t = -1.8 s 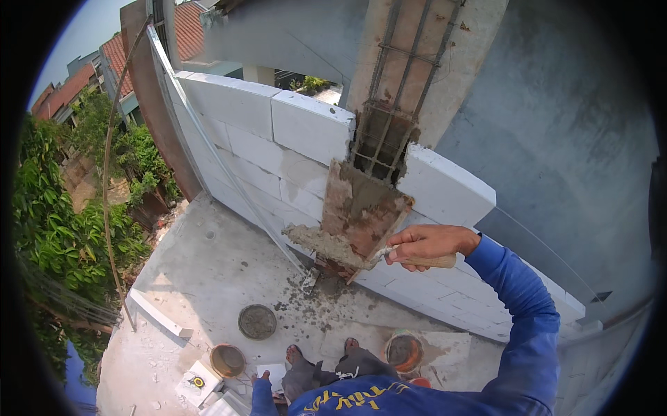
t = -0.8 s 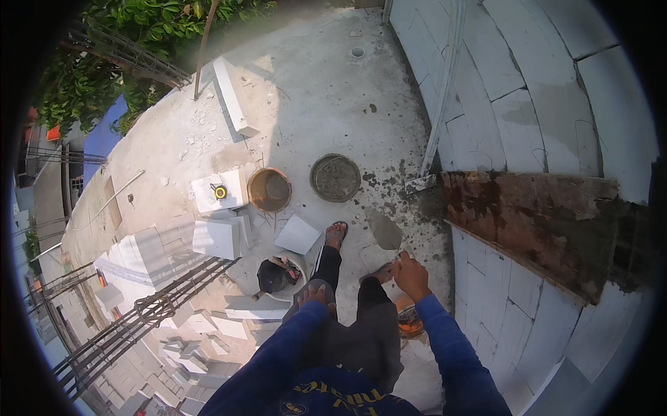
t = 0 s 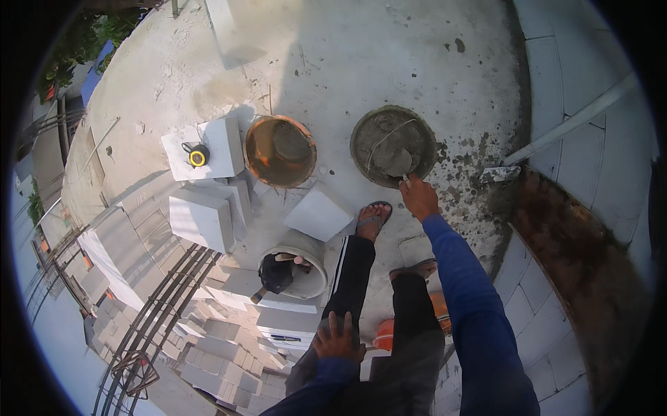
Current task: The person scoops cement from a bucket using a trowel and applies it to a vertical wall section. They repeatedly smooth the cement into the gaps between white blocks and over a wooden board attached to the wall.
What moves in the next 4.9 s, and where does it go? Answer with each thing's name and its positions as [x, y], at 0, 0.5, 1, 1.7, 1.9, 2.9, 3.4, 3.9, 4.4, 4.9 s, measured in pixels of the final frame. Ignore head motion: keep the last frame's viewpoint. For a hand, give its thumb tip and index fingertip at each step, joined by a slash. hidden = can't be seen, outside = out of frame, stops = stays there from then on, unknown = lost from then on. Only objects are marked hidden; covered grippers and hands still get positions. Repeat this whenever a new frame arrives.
steel trowel with wooden handle: [401, 168] [408, 180] [534, 402] hidden hidden [404, 167] [418, 189] outside hidden [532, 399]
left hand: [363, 347]/[347, 315] [362, 344]/[351, 314] [383, 318]/[365, 280] [354, 285]/[328, 253] [352, 291]/[331, 262] [359, 357]/[344, 325] [357, 349]/[347, 319] [376, 302]/[351, 262] [347, 276]/[311, 240] [361, 289]/[340, 257]
right hand: [403, 185]/[411, 181] [413, 204]/[418, 199] outside/[528, 402] unknown

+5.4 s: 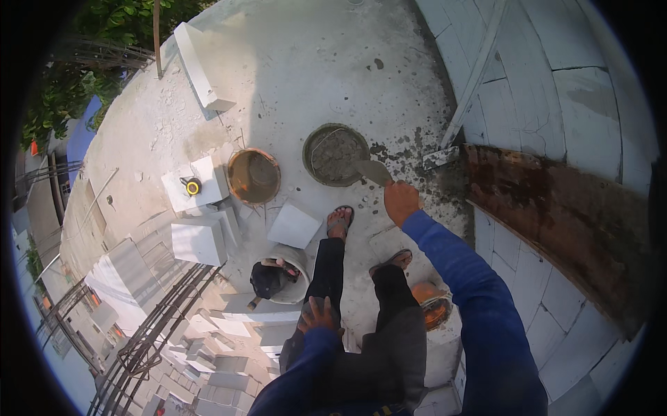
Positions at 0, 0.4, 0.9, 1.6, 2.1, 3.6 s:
steel trowel with wooden handle: [380, 177] [361, 169] [343, 175] [479, 310] hidden [444, 197]
left hand: [343, 330]/[326, 301] [343, 332]/[324, 304] [338, 332]/[323, 303] [342, 294]/[319, 262] [306, 258]/[282, 239] [352, 319]/[353, 294]
right hand: [390, 195]/[395, 192] [364, 177]/[370, 175] [350, 189]/[355, 184] [483, 348]/[491, 327] unknown

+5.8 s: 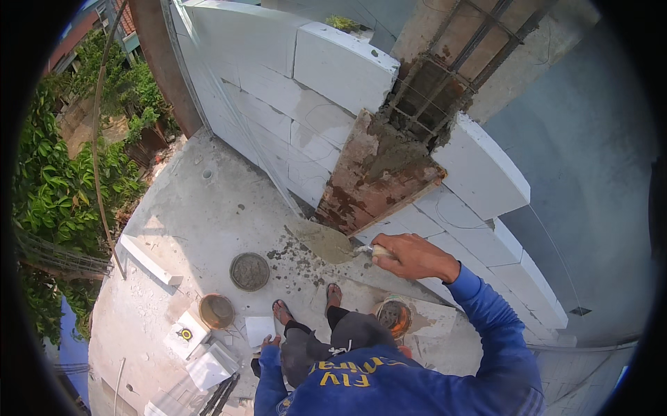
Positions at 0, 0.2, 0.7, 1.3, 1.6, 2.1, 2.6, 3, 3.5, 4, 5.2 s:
steel trowel with wooden handle: [342, 249] [313, 276] [273, 260] [274, 273] [280, 269] [315, 265] [462, 156] [312, 270] [277, 256] [273, 272] [351, 271]
left hand: [278, 332]/[268, 331] [319, 350]/[302, 342] [325, 355]/[302, 345] [322, 359]/[300, 346] [321, 360]/[299, 345] [272, 312]/[251, 304] [255, 322]/[242, 323] [293, 330]/[281, 325] [324, 354]/[301, 345] [322, 356]/[299, 345] [256, 307]/[234, 293]
right hand: [377, 261]/[377, 248] [326, 288]/[329, 280] [279, 263]/[281, 259] [281, 277]/[285, 274] [289, 276]/[293, 273] [350, 283]/[356, 271] [495, 164]/[494, 177] [335, 279]/[340, 273] [285, 260]/[287, 258] [278, 278]/[283, 275] [384, 295]/[391, 284]

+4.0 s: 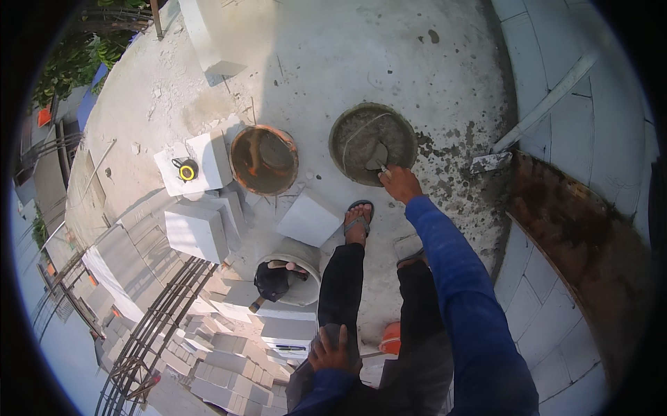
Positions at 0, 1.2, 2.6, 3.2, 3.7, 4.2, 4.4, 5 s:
left hand: [359, 360]/[342, 327] [327, 269]/[295, 201] [329, 233]/[312, 157] [343, 184]/[335, 118] [320, 195]/[309, 127] [321, 254]/[313, 181] [315, 245]/[308, 168] [254, 196]/[248, 101]

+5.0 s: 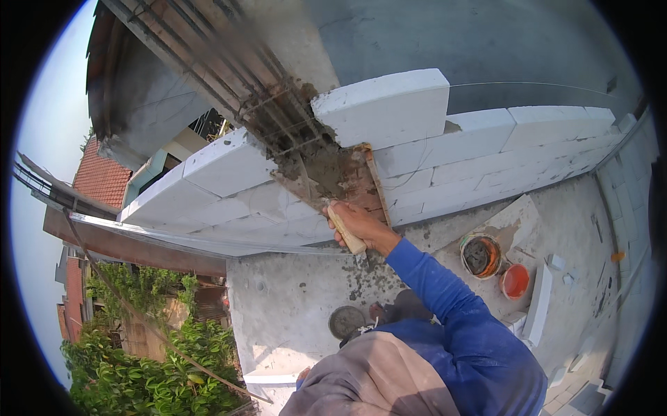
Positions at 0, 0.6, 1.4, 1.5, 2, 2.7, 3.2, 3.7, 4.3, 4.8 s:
steel trowel with wooden handle: [313, 188] [310, 186] [330, 169] [332, 167] [349, 184] [315, 177] [317, 188] [312, 233] [314, 196] [325, 205]
left hand: [311, 363]/[300, 360] [341, 357]/[331, 355] [329, 354]/[323, 356] [335, 355]/[330, 357] [330, 350]/[334, 355] [318, 349]/[320, 355] [319, 355]/[322, 360] [327, 356]/[326, 359] [357, 364]/[354, 367] [345, 362]/[343, 366]
right hand: [333, 202]/[326, 212] [323, 194]/[316, 204] [360, 179]/[346, 188] [361, 177]/[349, 187] [374, 197]/[377, 202] [315, 194]/[311, 197] [339, 201]/[328, 206] [342, 225]/[338, 207] [340, 168]/[348, 153] [344, 175]/[351, 159]

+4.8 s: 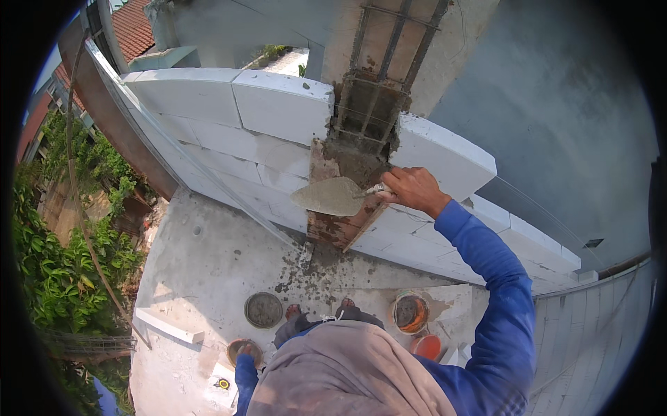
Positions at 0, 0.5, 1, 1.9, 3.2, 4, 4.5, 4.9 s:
steel trowel with wooden handle: [348, 197] [348, 197] [345, 198] [373, 171] [380, 181] [375, 191] [349, 170] [344, 176]
left hand: [253, 346]/[247, 348] [254, 348]/[249, 350] [255, 347]/[250, 349] [261, 351]/[256, 353] [260, 354]/[252, 353] [249, 335]/[242, 336] [236, 325]/[231, 325] [245, 334]/[239, 334]
right hand: [382, 184]/[395, 175] [379, 192]/[391, 180] [377, 187]/[390, 176] [391, 188]/[404, 180] [400, 180]/[415, 175] [400, 209]/[409, 201] [383, 184]/[395, 169] [386, 179]/[399, 166]

